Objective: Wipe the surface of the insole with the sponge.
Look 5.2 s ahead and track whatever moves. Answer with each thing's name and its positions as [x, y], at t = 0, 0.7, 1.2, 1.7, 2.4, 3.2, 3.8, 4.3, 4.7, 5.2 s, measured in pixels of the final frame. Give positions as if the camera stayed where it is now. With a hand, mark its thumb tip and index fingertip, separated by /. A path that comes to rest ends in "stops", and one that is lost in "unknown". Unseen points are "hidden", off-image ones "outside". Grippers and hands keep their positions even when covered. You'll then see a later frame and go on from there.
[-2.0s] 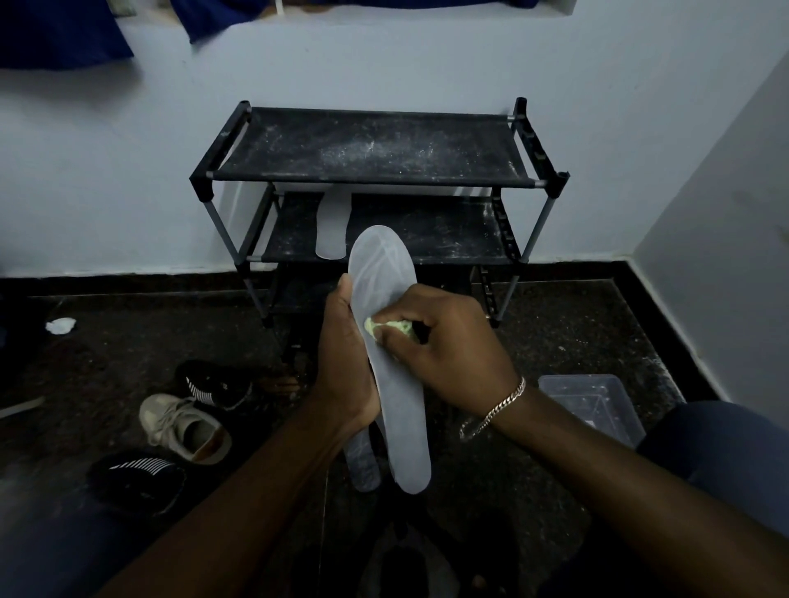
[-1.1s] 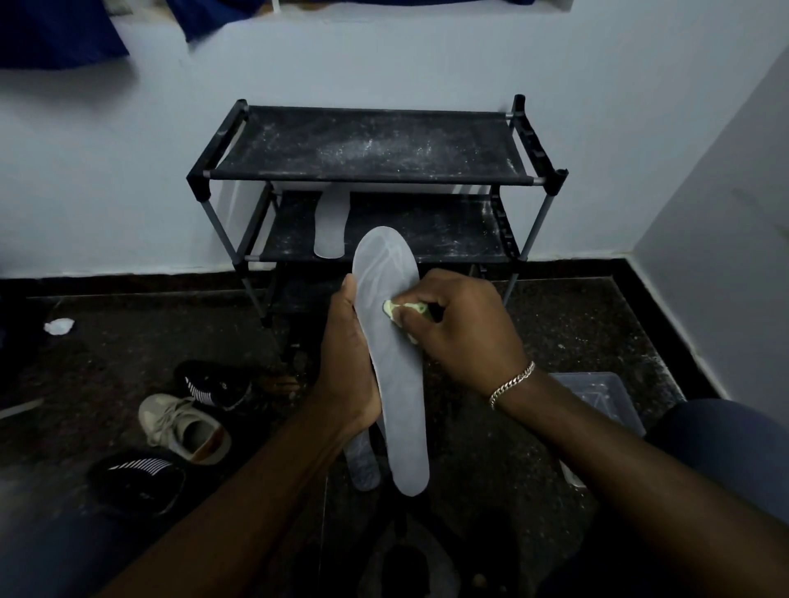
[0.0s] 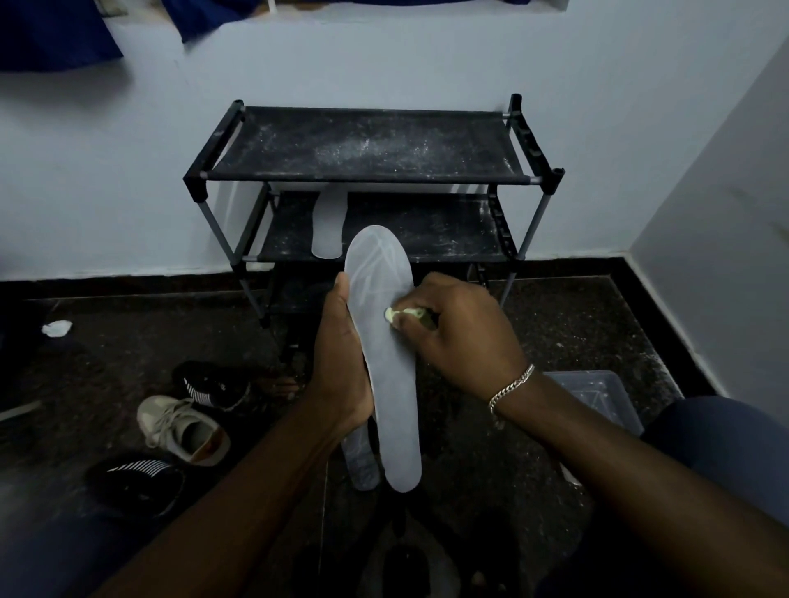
small yellow-green sponge: [402, 314] [400, 321] [413, 297] [403, 300] [414, 283] [402, 292] [403, 294] [394, 297] [387, 306] [388, 314]
light grey insole: [387, 358] [384, 353] [390, 355] [392, 358] [396, 359] [396, 360] [397, 360] [399, 363] stops
left hand: [346, 282]/[395, 286] [343, 278]/[395, 292] [355, 279]/[406, 292] [372, 274]/[406, 300] [361, 279]/[405, 294] [367, 281]/[403, 290] [381, 280]/[412, 287] [364, 286]/[422, 274] [362, 285]/[413, 279] [367, 287]/[417, 288]
right hand: [395, 315]/[394, 311] [396, 316]/[402, 323] [407, 293]/[411, 297] [396, 303]/[400, 300] [408, 281]/[412, 282] [398, 292]/[400, 294] [400, 292]/[397, 292] [389, 302]/[384, 302] [382, 310]/[378, 310] [380, 313]/[377, 312]

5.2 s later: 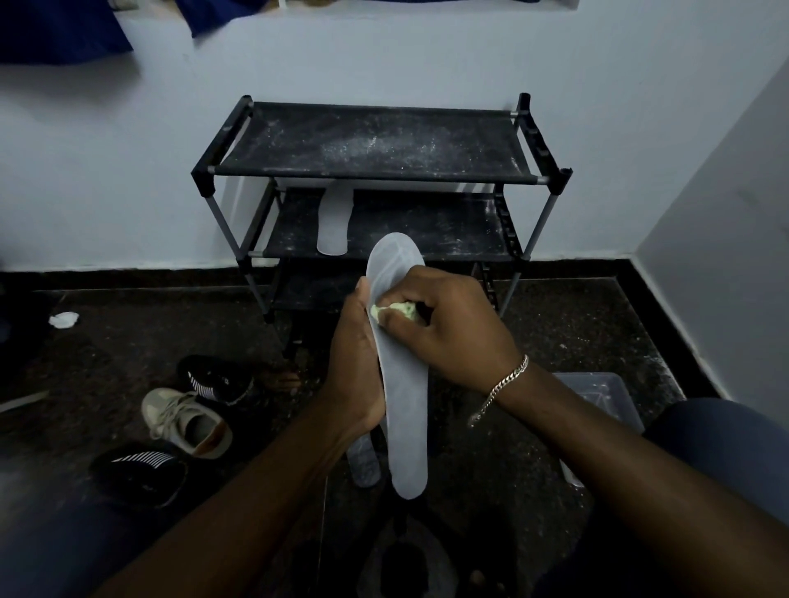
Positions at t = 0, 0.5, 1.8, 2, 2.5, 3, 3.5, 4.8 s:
small yellow-green sponge: [393, 311] [396, 291] [391, 309] [403, 292] [398, 286] [395, 301] [410, 285] [418, 285]
left hand: [373, 284]/[422, 286] [386, 269]/[421, 262] [391, 276]/[420, 287] [390, 277]/[425, 281] [376, 287]/[407, 269] [371, 294]/[409, 285] [381, 284]/[415, 288] [374, 277]/[418, 283]
right hand: [385, 310]/[382, 309] [390, 288]/[387, 289] [382, 308]/[379, 310] [398, 290]/[399, 291] [390, 291]/[389, 293] [390, 301]/[387, 299] [402, 284]/[402, 286] [411, 282]/[415, 279]

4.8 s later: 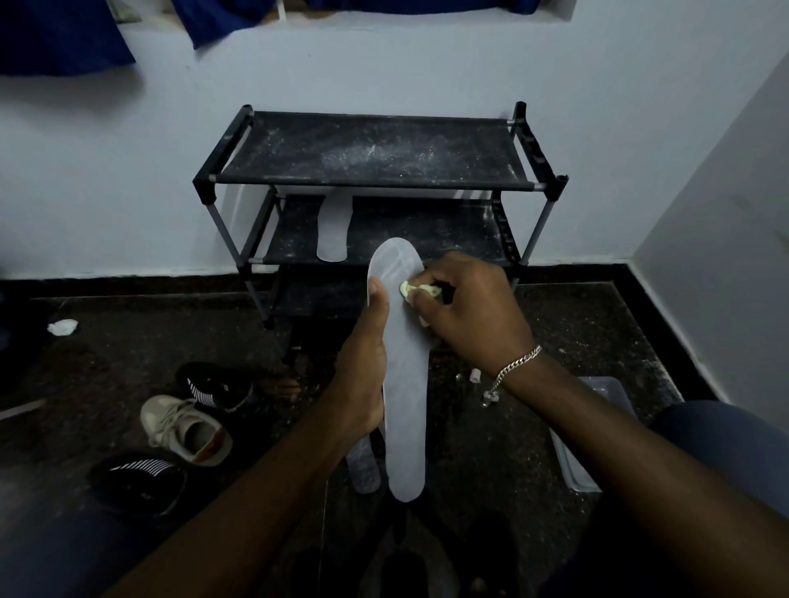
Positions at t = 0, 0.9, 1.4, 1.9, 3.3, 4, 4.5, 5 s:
small yellow-green sponge: [418, 291] [424, 278] [415, 290] [426, 280] [405, 289] [434, 266] [421, 270] [400, 288]
light grey insole: [406, 369] [413, 367] [411, 366] [413, 368] [417, 374] stops
left hand: [375, 283]/[417, 289] [417, 347]/[429, 301] [414, 347]/[427, 301] [418, 348]/[430, 300] [421, 351]/[418, 299] [419, 353]/[414, 285] [423, 351]/[410, 292] [419, 353]/[411, 295]
right hand: [411, 288]/[415, 285] [413, 283]/[417, 281] [409, 289]/[410, 284] [421, 272]/[423, 272] [399, 291]/[393, 284] [430, 262]/[429, 263] [416, 272]/[411, 268] [395, 286]/[392, 282]

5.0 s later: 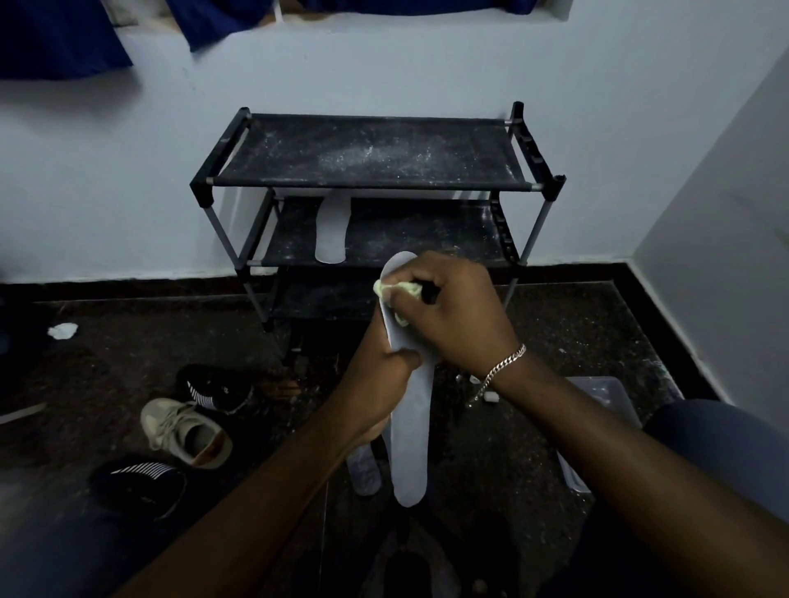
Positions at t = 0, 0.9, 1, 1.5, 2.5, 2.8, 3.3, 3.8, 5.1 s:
small yellow-green sponge: [397, 290] [427, 278] [429, 285] [416, 280] [371, 294] [375, 289] [407, 307] [377, 352] [378, 236]
light grey insole: [414, 379] [409, 377] [409, 378] [407, 387] [391, 399] [387, 395] [360, 366] [349, 346] [368, 228]
left hand: [417, 355]/[408, 296] [409, 358]/[405, 298] [405, 359]/[404, 297] [407, 367]/[402, 305] [398, 372]/[384, 307] [393, 342]/[380, 301] [365, 342]/[366, 317] [359, 322]/[357, 306] [360, 223]/[350, 220]
right hand: [391, 288]/[388, 284] [418, 280]/[423, 281] [417, 286]/[423, 287] [405, 279]/[404, 281] [367, 286]/[369, 287] [370, 286]/[368, 283] [402, 300]/[401, 301] [375, 342]/[375, 344] [381, 233]/[387, 235]

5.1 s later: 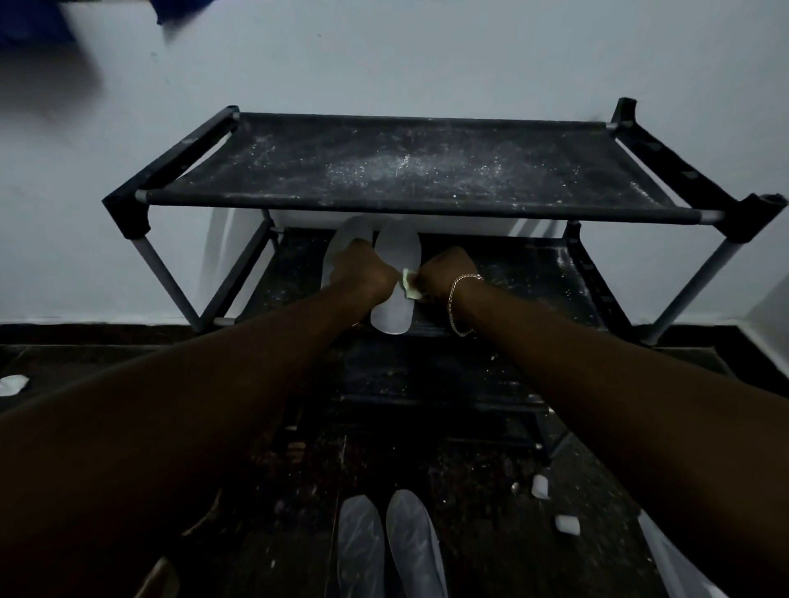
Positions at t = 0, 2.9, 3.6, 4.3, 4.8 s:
small yellow-green sponge: [409, 285] outside [422, 547] outside outside
dark grey insole with white scribbles: [360, 549] [365, 530] [390, 438] [381, 348] [368, 321]
left hand: [385, 266]/[370, 262] [342, 595]/[345, 584] [384, 540]/[376, 534] [388, 530]/[441, 501] [324, 429]/[431, 411]
right hand: [413, 280]/[421, 283] outside [424, 538]/[424, 531] outside/[498, 592] outside

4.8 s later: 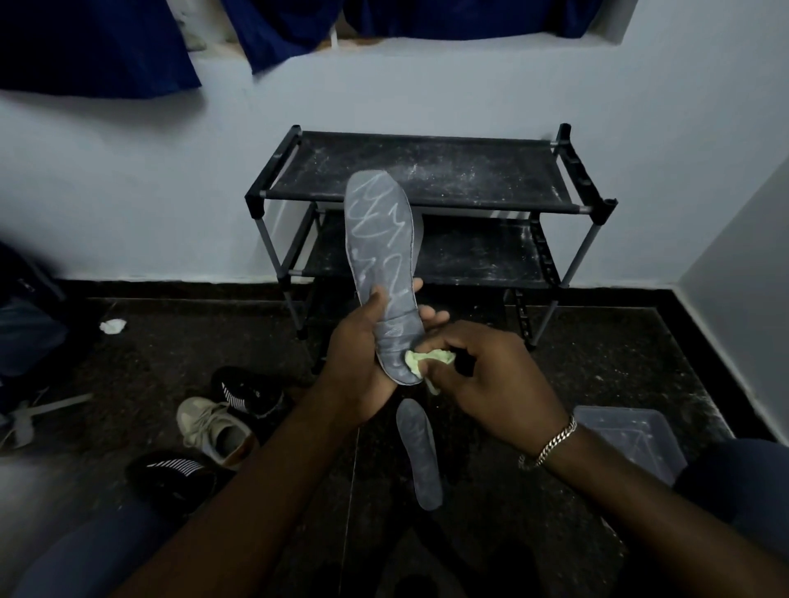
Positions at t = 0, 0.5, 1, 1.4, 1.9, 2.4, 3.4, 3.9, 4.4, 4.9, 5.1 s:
small yellow-green sponge: [427, 360] [418, 375] [418, 366] [415, 368] [422, 380] [419, 369] [419, 383] [427, 369] [419, 383] [429, 363] [436, 356]
dark grey insole with white scribbles: [386, 277] [391, 271] [406, 273] [403, 272] [403, 277] [406, 275] [398, 270] stops
left hand: [383, 291]/[421, 290] [377, 284]/[427, 283] [391, 287]/[439, 285] [390, 287]/[436, 285] [390, 289]/[436, 287] [394, 290]/[438, 288] [388, 285]/[434, 283] stops
right hand: [425, 368]/[417, 350] [410, 378]/[404, 369] [409, 371]/[407, 367] [407, 376]/[404, 373] [411, 381]/[411, 383] [406, 376]/[408, 376] [410, 377]/[416, 383] [416, 369]/[421, 373] [411, 379]/[414, 379] [418, 364]/[422, 364] [424, 357]/[428, 358]

